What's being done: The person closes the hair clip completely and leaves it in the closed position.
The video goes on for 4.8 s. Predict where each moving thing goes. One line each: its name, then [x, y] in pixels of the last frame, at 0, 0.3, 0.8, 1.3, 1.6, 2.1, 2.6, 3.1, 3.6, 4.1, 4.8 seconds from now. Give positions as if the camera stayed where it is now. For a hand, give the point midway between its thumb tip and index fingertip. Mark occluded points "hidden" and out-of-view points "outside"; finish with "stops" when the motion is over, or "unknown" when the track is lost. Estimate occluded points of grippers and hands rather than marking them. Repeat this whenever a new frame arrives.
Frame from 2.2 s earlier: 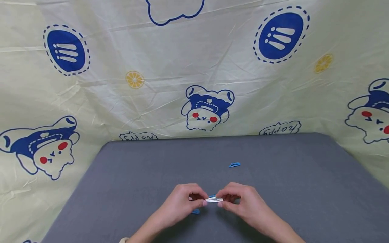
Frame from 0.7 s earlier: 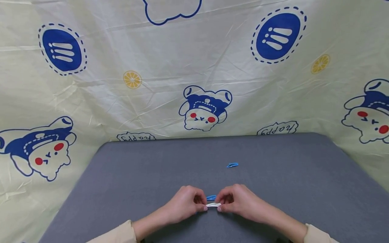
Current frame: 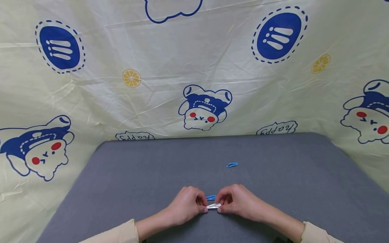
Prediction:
left hand: [214, 208] [214, 208] [213, 209] [212, 198] [213, 185] [221, 166] [225, 164] [229, 163] [229, 163] [229, 165] [225, 164]
right hand: [223, 206] [224, 208] [223, 208] [226, 200] [230, 192] [237, 176] [242, 165] [242, 161] [240, 161] stops

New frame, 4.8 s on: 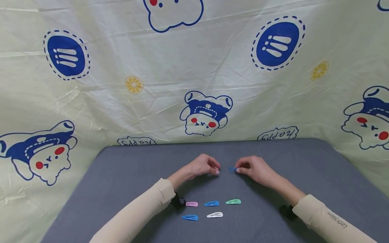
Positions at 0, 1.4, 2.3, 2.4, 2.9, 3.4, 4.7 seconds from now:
blue hair clip: [233, 169] [225, 173] [220, 186] [219, 186] [218, 191] [219, 193] [221, 190]
left hand: [226, 169] [218, 172] [217, 186] [219, 188] [223, 194] [222, 195] [224, 192]
right hand: [242, 169] [234, 173] [230, 185] [230, 185] [229, 188] [229, 191] [231, 187]

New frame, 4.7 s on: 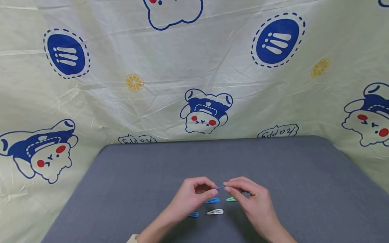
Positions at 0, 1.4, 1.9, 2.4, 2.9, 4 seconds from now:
blue hair clip: [221, 188] [226, 192] [233, 196] [237, 201] [237, 205] [238, 207]
left hand: [225, 189] [227, 195] [233, 198] [236, 204] [237, 206] [237, 208]
right hand: [231, 185] [235, 191] [242, 195] [244, 200] [246, 204] [246, 205]

